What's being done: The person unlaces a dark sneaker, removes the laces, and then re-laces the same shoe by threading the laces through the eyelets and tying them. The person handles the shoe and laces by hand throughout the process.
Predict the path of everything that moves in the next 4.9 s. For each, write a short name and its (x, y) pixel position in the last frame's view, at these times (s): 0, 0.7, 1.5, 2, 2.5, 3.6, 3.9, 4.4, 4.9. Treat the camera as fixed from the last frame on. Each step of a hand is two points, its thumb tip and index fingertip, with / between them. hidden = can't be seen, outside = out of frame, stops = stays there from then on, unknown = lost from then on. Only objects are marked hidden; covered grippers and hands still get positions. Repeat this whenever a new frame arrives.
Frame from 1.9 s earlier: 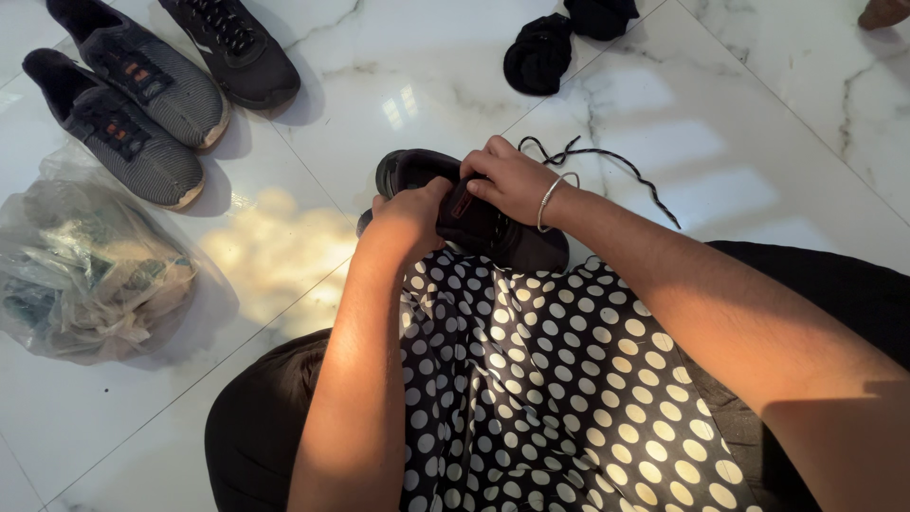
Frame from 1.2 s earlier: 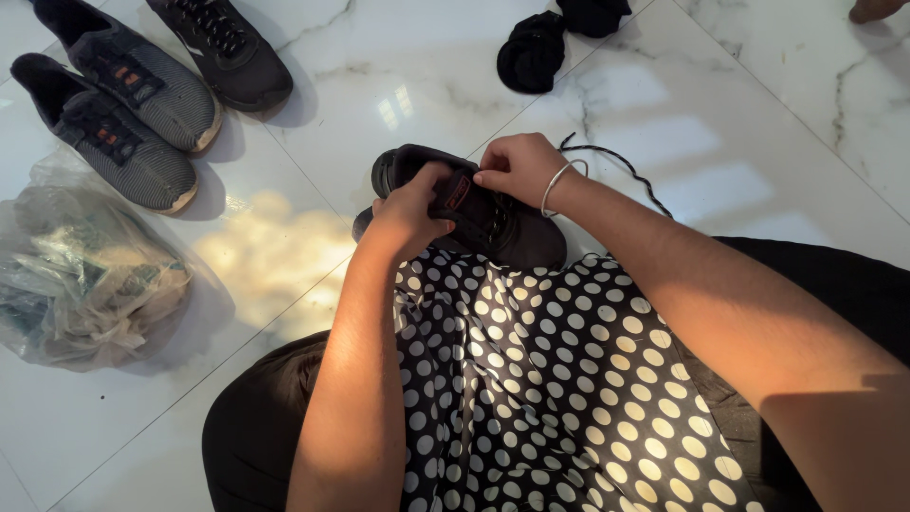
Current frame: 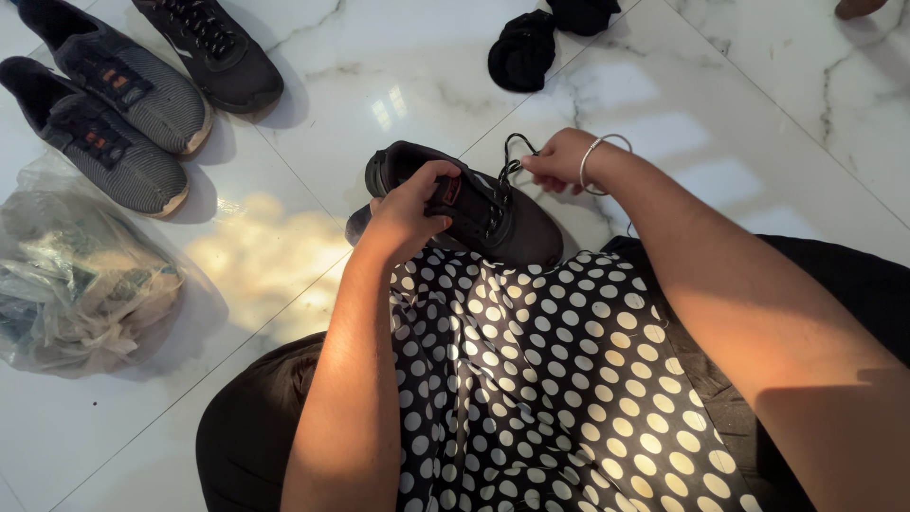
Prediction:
black sneaker with red tongue label: (466, 203) (465, 204) (458, 207) (456, 203) (454, 189) (449, 208) stops
black shoelace: (515, 164) (544, 141) (515, 156) (511, 159) (498, 160) (527, 155) (496, 197) (498, 171) (488, 199)
left hand: (450, 226)/(453, 174) (448, 226)/(452, 175) (450, 228)/(454, 178) (454, 218)/(451, 163) (452, 196)/(445, 143) (494, 232)/(491, 225) (482, 195)/(480, 147) (470, 176)/(469, 175) (469, 182)/(458, 185)
right hand: (522, 163)/(541, 184) (486, 176)/(493, 180) (515, 200)/(515, 185) (476, 224)/(493, 232) (445, 249)/(435, 251) (553, 67)/(557, 58) (486, 175)/(484, 182) (512, 140)/(507, 146) (466, 188)/(465, 179)

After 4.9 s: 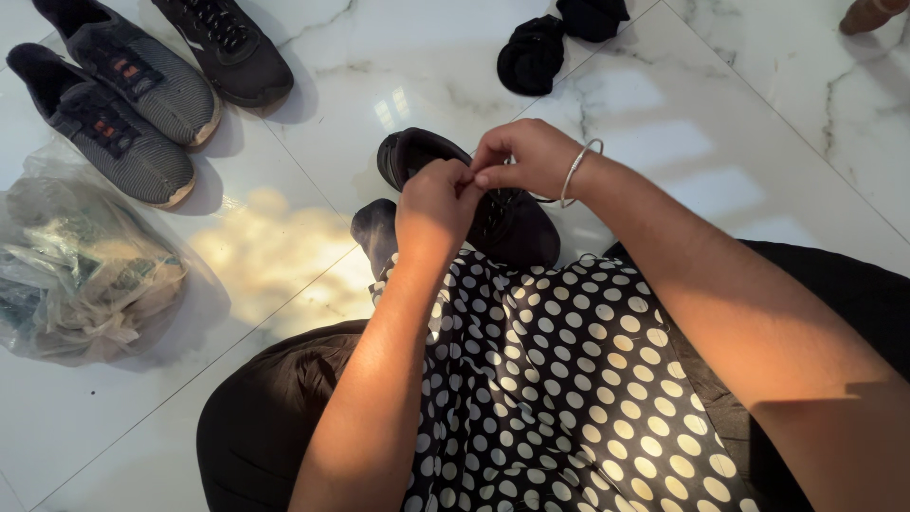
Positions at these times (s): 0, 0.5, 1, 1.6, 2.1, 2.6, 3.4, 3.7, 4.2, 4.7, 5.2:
black sneaker with red tongue label: (483, 208) (476, 208) (471, 204) (463, 198) (457, 194) (451, 197) (452, 197) (451, 198) (455, 207) (468, 201) (469, 199)
black shoelace: (500, 196) (515, 153) (512, 158) (512, 160) (511, 161) (511, 163) (510, 163) (510, 163) (488, 200) (498, 187) (490, 196)
left hand: (482, 179)/(471, 181) (469, 231)/(470, 212) (463, 227)/(468, 223) (463, 227)/(469, 219) (463, 225)/(465, 216) (464, 224)/(466, 212) (459, 221)/(458, 199) (458, 221)/(458, 196) (483, 222)/(472, 206) (421, 181)/(426, 183) (321, 194)/(311, 205)
right hand: (479, 184)/(478, 175) (493, 205)/(489, 202) (492, 211)/(488, 209) (487, 214)/(480, 218) (473, 208)/(471, 208) (484, 223)/(478, 202) (474, 218)/(475, 219) (474, 217)/(475, 215) (457, 170)/(469, 173) (512, 248)/(534, 250) (507, 243)/(529, 248)

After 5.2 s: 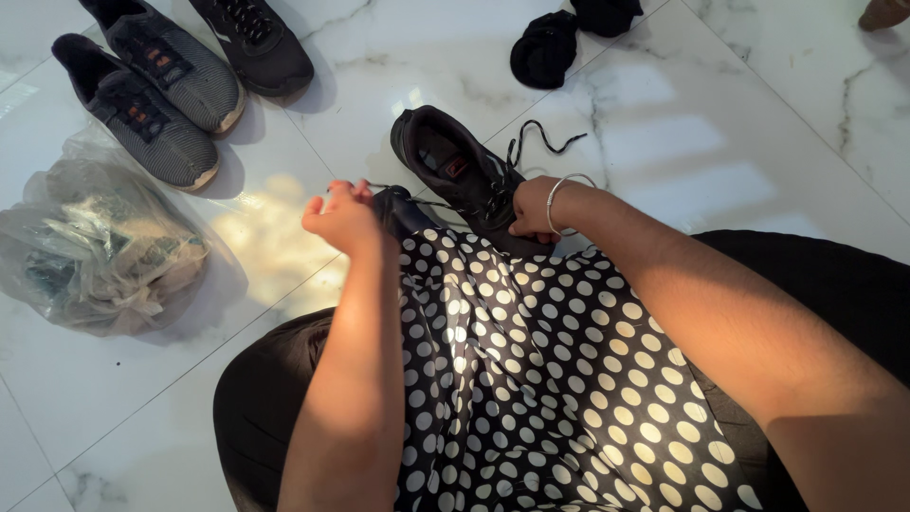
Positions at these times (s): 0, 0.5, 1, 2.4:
black shoelace: (498, 185) (504, 178) (500, 182) (510, 166)
left hand: (334, 182)/(324, 192) (477, 223)/(468, 206) (443, 218)/(445, 221) (468, 181)/(458, 177)

